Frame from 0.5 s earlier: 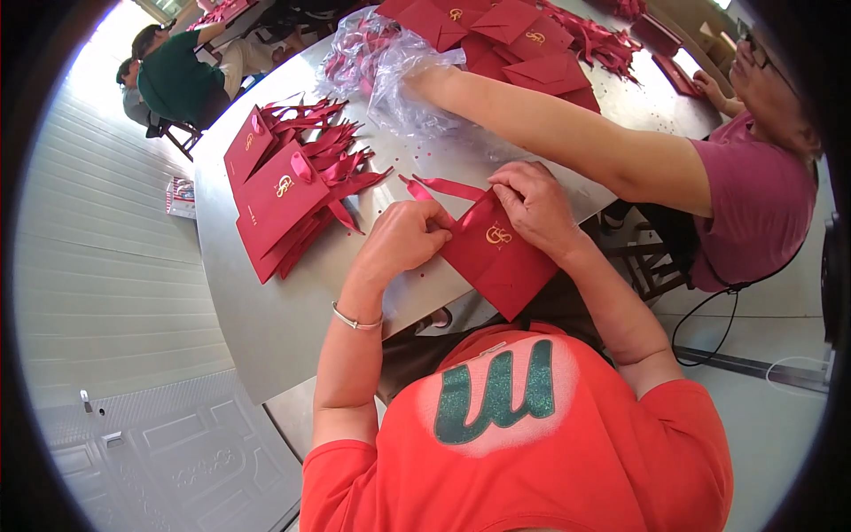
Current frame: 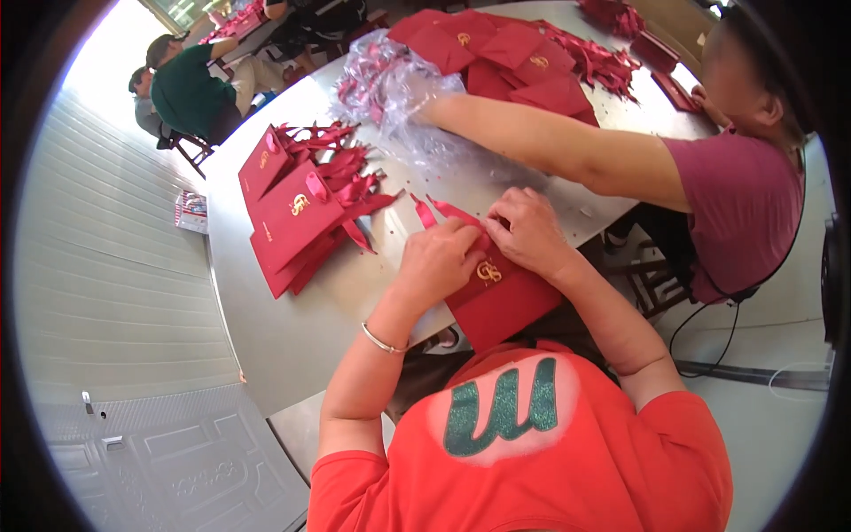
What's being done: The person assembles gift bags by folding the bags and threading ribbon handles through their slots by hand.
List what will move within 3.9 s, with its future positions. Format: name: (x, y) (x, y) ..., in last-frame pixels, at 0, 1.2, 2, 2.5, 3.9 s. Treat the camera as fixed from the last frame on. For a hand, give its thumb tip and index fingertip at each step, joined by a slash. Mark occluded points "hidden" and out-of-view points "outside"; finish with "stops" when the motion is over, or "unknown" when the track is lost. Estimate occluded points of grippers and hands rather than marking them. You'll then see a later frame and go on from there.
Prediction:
red gift bag with gold logo and ribbon handles: (500, 293) (490, 290) (498, 279) (445, 200) (448, 271)
left hand: (477, 254)/(475, 237) (475, 253)/(470, 235) (474, 250)/(466, 231) (364, 177)/(390, 196) (430, 234)/(420, 220)
right hand: (487, 225)/(493, 221) (473, 219)/(484, 215) (523, 302)/(515, 300) (501, 240)/(486, 213) (479, 312)/(479, 253)

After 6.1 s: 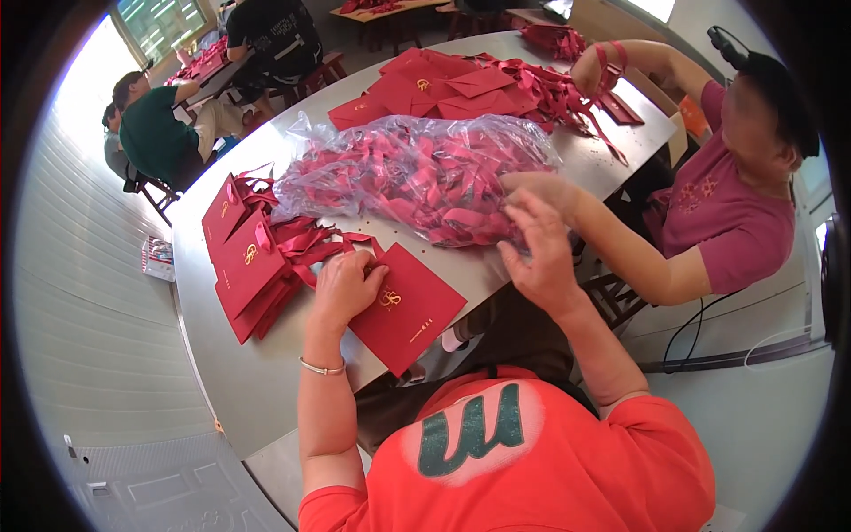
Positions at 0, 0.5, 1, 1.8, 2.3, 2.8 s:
right hand: (507, 244)/(512, 208) (438, 210)/(437, 187) (535, 206)/(538, 191) (542, 175)/(552, 183) (538, 176)/(551, 179) (551, 167)/(557, 177)

